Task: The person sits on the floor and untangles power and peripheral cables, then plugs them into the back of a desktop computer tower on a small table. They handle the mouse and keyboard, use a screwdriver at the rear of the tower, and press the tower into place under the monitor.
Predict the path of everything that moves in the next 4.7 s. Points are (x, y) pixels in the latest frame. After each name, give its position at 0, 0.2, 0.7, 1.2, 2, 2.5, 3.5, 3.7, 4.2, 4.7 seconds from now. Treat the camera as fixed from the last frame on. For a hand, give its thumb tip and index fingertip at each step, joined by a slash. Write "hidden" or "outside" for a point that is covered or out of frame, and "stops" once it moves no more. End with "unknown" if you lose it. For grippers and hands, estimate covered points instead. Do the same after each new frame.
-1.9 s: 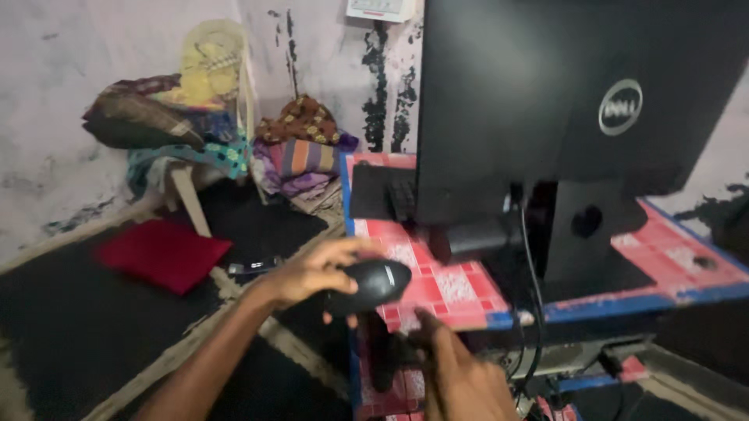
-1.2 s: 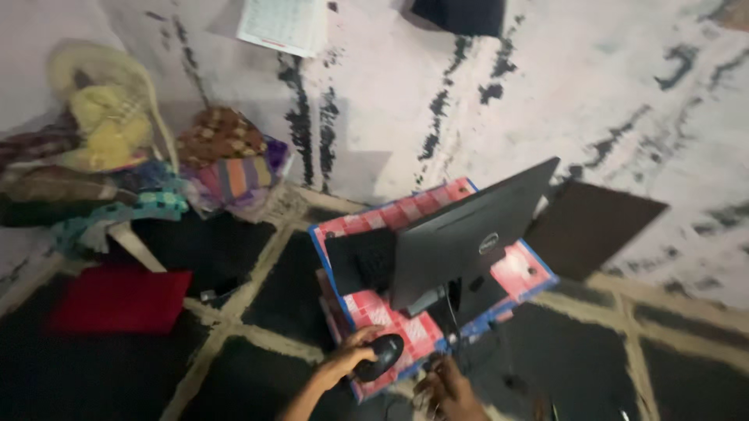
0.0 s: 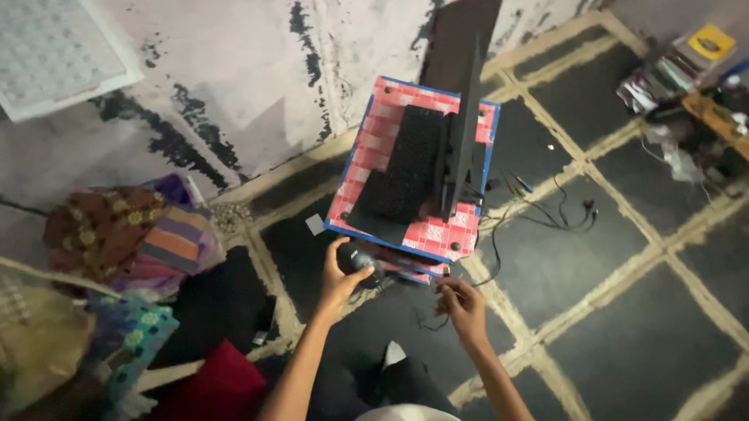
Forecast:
black wired mouse: (358, 262) (355, 253) (328, 221) (335, 241) (420, 314) (484, 330) (481, 301) (508, 305) (534, 290) (573, 311)
red checkered three-tier table: (412, 170) (412, 170) (419, 176) (416, 178) (451, 198) (469, 207) (483, 206) (494, 207) stops
black keyboard: (412, 164) (412, 164) (410, 162) (416, 163) (457, 195) (482, 201) (493, 200) (506, 201) stops
left hand: (371, 272)/(349, 242) (364, 261)/(350, 236) (345, 227)/(336, 224) (349, 227)/(347, 231) (427, 299)/(420, 300) (488, 306)/(469, 298) (488, 283)/(476, 281) (519, 289)/(502, 283) (538, 274)/(513, 276) (555, 314)/(552, 296)
right hand: (445, 288)/(439, 285) (423, 290)/(419, 287) (435, 248)/(431, 253) (444, 255)/(439, 256) (529, 266)/(523, 267) (567, 249)/(562, 251) (538, 274)/(536, 280) (558, 272)/(556, 276) (565, 301)/(557, 304) (559, 303)/(578, 321)

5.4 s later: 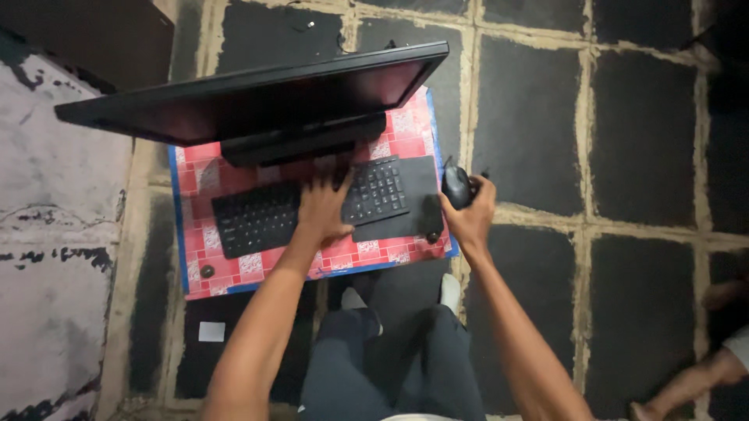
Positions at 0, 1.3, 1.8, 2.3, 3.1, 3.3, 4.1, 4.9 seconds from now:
black wired mouse: (458, 187) (412, 194) (413, 190) (418, 191) stops
black keyboard: (310, 207) (297, 213) (292, 210) (288, 197) (298, 209) stops
black computer tower: hidden hidden hidden (332, 257) (332, 257) (332, 257) (322, 222) (339, 276)
left hand: (349, 231)/(350, 168) (335, 239)/(334, 172) (333, 232)/(328, 164) (329, 209)/(317, 144) (329, 212)/(308, 201) (315, 246)/(298, 252) (280, 213)/(232, 198) (329, 264)/(307, 250)
right hand: (442, 193)/(473, 177) (399, 202)/(426, 183) (400, 197)/(429, 176) (411, 162)/(448, 145) (474, 241)/(486, 239) (406, 245)/(410, 237) (386, 192)/(385, 188) (392, 247)/(392, 241)

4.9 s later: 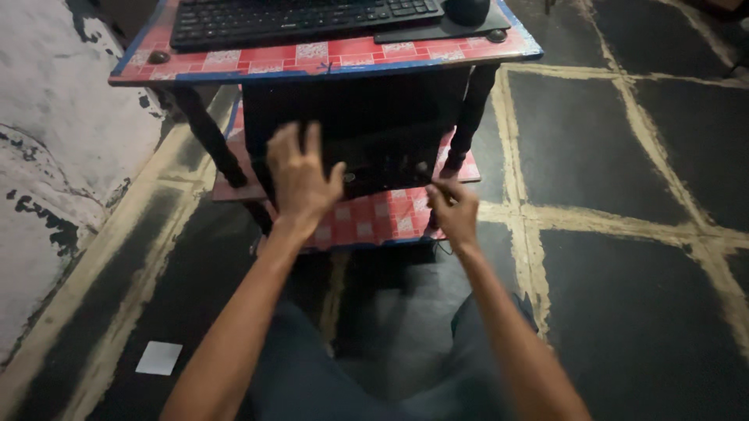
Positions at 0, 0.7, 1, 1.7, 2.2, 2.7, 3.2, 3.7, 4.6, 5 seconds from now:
left hand: (340, 168)/(312, 123) (368, 167)/(367, 112) (368, 168)/(368, 113) (366, 169)/(367, 111) (365, 167)/(369, 111) (368, 169)/(370, 112) (370, 167)/(369, 113) (368, 171)/(369, 114) (358, 176)/(365, 115) (316, 190)/(331, 131)
right hand: (430, 187)/(430, 183) (407, 194)/(405, 187) (397, 186)/(399, 183) (392, 177)/(398, 177) (398, 187)/(407, 179) (401, 181)/(402, 188) (396, 176)/(399, 183) (394, 173)/(398, 176) (423, 153)/(426, 160) (426, 163)/(428, 112)

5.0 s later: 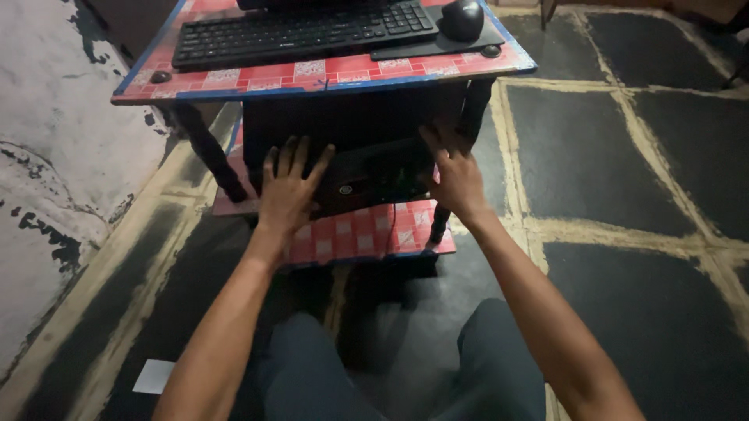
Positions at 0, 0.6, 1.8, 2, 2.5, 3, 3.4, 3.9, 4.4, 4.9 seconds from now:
black wired mouse: (461, 20) (461, 20) (461, 20) (461, 20) (461, 20) (463, 14) (468, 35) (442, 32) (430, 15) outside
black computer tower: (348, 158) (339, 148) (325, 155) stops
left hand: (316, 204)/(330, 146) (301, 188)/(313, 131) (336, 186)/(327, 138) (429, 204)/(435, 186) (510, 119)/(505, 108) (484, 49)/(468, 7) (480, 87)/(462, 54) (455, 83)/(425, 72) (449, 82)/(413, 64) (461, 41)/(435, 35)
right hand: (425, 177)/(427, 126) (408, 165)/(409, 123) (574, 243)/(579, 243) (585, 237)/(589, 239) (568, 159)/(560, 146) (494, 98)/(492, 83) (487, 60)/(483, 50) (438, 17)/outside outside outside

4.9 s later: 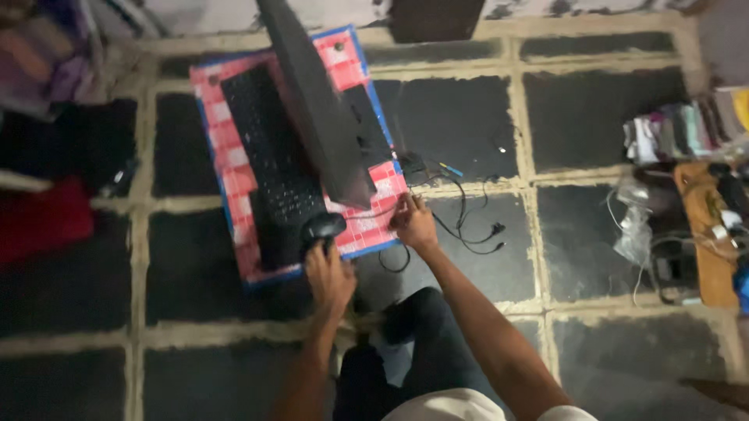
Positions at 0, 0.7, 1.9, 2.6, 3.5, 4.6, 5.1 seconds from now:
black wired mouse: (324, 227) (230, 251) stops
tangled black cables: (451, 216) (403, 176) (430, 201) (430, 201) (430, 201) (402, 212) (407, 210)
left hand: (348, 259)/(335, 238) (404, 205)/(390, 190) (380, 200)/(377, 179) (337, 242)/(319, 226) (295, 270)/(270, 249) (295, 263)/(267, 260) (291, 259)/(258, 271)
right hand: (391, 218)/(391, 202) (388, 178)/(385, 154) (369, 206)/(365, 195) (335, 241)/(332, 227) (339, 261)/(334, 265) (349, 180)/(353, 186) (364, 178)/(362, 184)

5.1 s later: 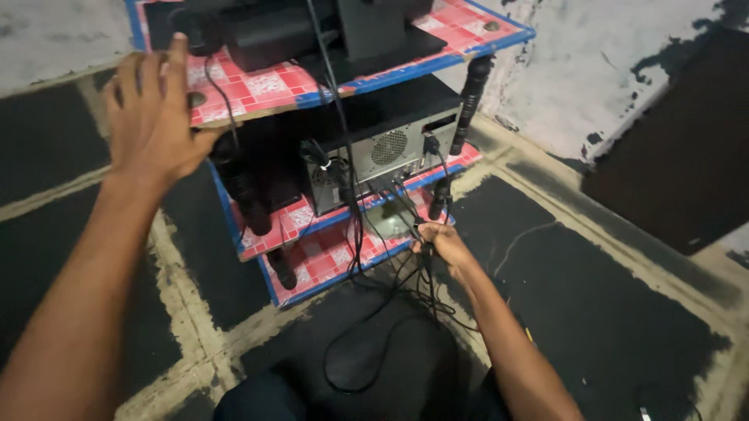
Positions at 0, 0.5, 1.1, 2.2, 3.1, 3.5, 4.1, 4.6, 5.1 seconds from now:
tangled black cables: (421, 260) (424, 271) (426, 254) (413, 267) (404, 272) (406, 269) (407, 266) (417, 273) (416, 282)
blue and yellow screwdriver: (541, 345) (541, 345) (541, 345) (541, 345) (541, 345) (541, 345) (554, 333) (504, 319) (420, 344)
left hand: (231, 129)/(169, 43) (222, 192)/(212, 161) (403, 232)/(406, 239) (419, 221)/(425, 223) (410, 234)/(409, 231) (405, 231)/(410, 232) (399, 241)/(405, 238) (418, 259)/(413, 238) (418, 302)/(419, 301)
right hand: (419, 224)/(411, 231) (420, 242)/(416, 250) (399, 242)/(394, 253) (507, 337)/(507, 320) (526, 366)/(524, 361) (529, 347)/(539, 345) (561, 342)/(566, 336) (512, 325)/(520, 318) (420, 340)/(426, 329)

